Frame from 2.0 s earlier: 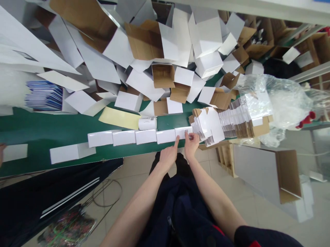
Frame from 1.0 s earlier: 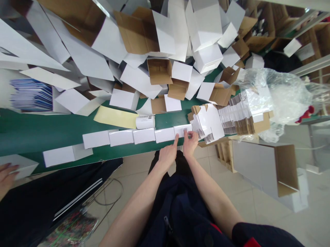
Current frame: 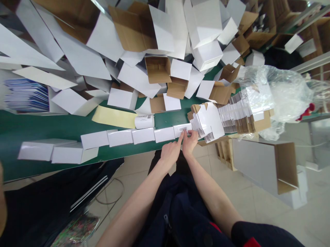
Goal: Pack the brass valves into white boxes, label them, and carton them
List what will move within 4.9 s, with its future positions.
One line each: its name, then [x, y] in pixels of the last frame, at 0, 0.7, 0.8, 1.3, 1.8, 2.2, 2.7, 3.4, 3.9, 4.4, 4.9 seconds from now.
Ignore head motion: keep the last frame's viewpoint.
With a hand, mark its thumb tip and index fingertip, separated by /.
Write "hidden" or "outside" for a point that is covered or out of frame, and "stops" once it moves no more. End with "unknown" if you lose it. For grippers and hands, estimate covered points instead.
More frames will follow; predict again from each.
strip of barcode labels with blue backing: hidden hidden hidden [167, 169] [169, 244] outside outside outside outside outside outside
barcode label: hidden hidden hidden hidden outside outside outside [163, 139] [163, 138] [161, 138] [160, 141]
left hand: [176, 147]/[181, 133] [173, 146]/[178, 132] [173, 146]/[178, 132] [162, 168]/[157, 157] outside/[154, 215] outside outside outside outside/[140, 244] outside outside
right hand: [186, 130]/[187, 133] [188, 129]/[193, 132] [188, 129]/[194, 131] [190, 128]/[192, 127] [183, 246]/[177, 223] outside outside [163, 135]/[163, 132] [163, 134]/[163, 131] [162, 135]/[163, 131] [162, 138]/[163, 132]

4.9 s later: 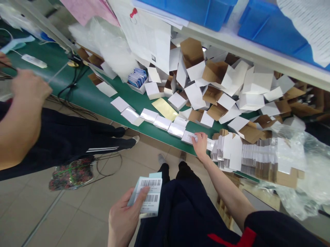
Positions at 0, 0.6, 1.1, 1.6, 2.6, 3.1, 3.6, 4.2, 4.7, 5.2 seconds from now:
strip of barcode labels with blue backing: [148, 196] [147, 186] [107, 194] [98, 201] [112, 176] [115, 176] [116, 177] [110, 178] [104, 177] [113, 162]
barcode label: hidden [146, 180] [95, 202] [148, 150] [175, 129] [174, 128] [174, 128] [173, 129] [170, 128] [146, 122]
left hand: [148, 184]/[147, 189] [145, 182]/[148, 181] [111, 197]/[116, 199] [101, 193]/[108, 194] [115, 169]/[116, 170] [118, 168]/[119, 170] [119, 169]/[119, 171] [113, 169]/[114, 171] [108, 169]/[111, 171] [114, 159]/[121, 159]
right hand: [192, 137]/[193, 133] [154, 181]/[155, 164] [113, 200]/[117, 196] [151, 148]/[156, 149] [177, 128]/[178, 127] [177, 128]/[179, 126] [177, 128]/[179, 126] [174, 129]/[177, 128] [172, 123]/[173, 122] [123, 146]/[125, 138]

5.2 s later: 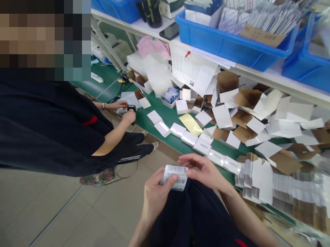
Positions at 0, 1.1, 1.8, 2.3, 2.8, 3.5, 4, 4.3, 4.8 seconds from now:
strip of barcode labels with blue backing: [175, 178] [134, 183] [139, 175] [140, 172] [136, 173] [125, 175] [111, 171] [114, 176] [128, 166]
barcode label: [176, 169] [178, 145] [188, 137] [187, 137] [187, 136] [185, 138] stops
barcode label: hidden hidden hidden hidden hidden hidden [95, 167] [104, 162] [156, 125]
left hand: [175, 175]/[176, 175] [141, 174]/[141, 180] [144, 164]/[141, 168] [144, 163]/[141, 166] [140, 163]/[137, 166] [129, 166]/[130, 168] [117, 173]/[122, 165] [122, 169]/[123, 175] [133, 155]/[136, 161]
right hand: [187, 165]/[183, 157] [180, 143]/[182, 145] [189, 135]/[190, 135] [189, 135]/[191, 134] [189, 136]/[190, 136] [183, 127]/[183, 128] [120, 169]/[119, 166] [121, 168]/[124, 169] [163, 128]/[166, 131]

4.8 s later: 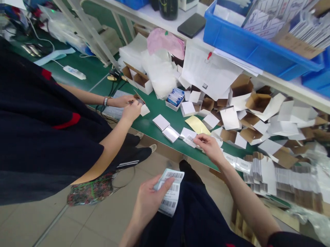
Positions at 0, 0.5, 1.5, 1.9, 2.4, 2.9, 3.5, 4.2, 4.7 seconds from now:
strip of barcode labels with blue backing: [169, 191] [164, 184] [163, 181] [161, 183] [157, 187] [153, 193] [159, 195] [161, 214] [152, 207]
barcode label: hidden hidden hidden hidden hidden hidden [162, 181] [168, 197] [169, 134]
left hand: [173, 178]/[172, 181] [165, 172]/[162, 176] [165, 170]/[162, 174] [163, 171]/[159, 175] [159, 175]/[155, 179] [154, 181]/[151, 184] [160, 186]/[162, 185] [166, 206]/[164, 202] [153, 192]/[155, 198]
right hand: [193, 140]/[194, 142] [190, 132]/[190, 131] [190, 132]/[191, 131] [189, 132]/[191, 132] [190, 133]/[190, 133] [188, 129]/[189, 128] [165, 182]/[162, 174] [168, 194]/[171, 195] [172, 132]/[174, 133]

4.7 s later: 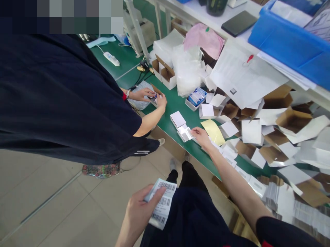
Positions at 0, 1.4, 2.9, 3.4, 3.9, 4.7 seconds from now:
strip of barcode labels with blue backing: [161, 202] [158, 210] hidden hidden [151, 180] [189, 121]
small white box: [185, 133] [185, 133] [183, 130] [184, 131] [200, 157] [266, 187]
barcode label: [186, 133] [184, 132] [184, 129] [193, 141] [206, 159] [276, 193]
right hand: [190, 131]/[191, 133] [187, 130]/[188, 130] [184, 128]/[185, 128] [179, 136]/[187, 127] [202, 167]/[208, 153] [271, 195]/[281, 185]

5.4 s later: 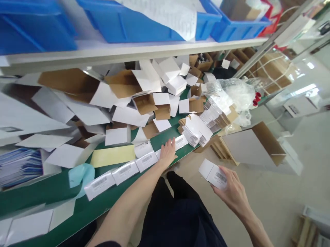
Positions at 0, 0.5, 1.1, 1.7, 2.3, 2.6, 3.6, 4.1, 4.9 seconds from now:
small white box: [214, 174] [255, 196] [231, 175] [175, 130] [176, 133] [170, 135] stops
barcode label: [220, 178] [261, 201] [236, 177] [177, 129] [178, 131] [171, 134] stops
left hand: [179, 154]/[176, 138] [179, 155]/[177, 138] [173, 161]/[174, 154] [169, 160]/[171, 156] [169, 159]/[170, 155] [169, 159]/[170, 155] [169, 161]/[170, 159] stops
right hand: [218, 184]/[220, 168] [259, 203]/[263, 189] [235, 181]/[237, 167] [181, 134]/[173, 126] [181, 136]/[172, 130] [174, 138]/[165, 132] [173, 157]/[171, 153] stops

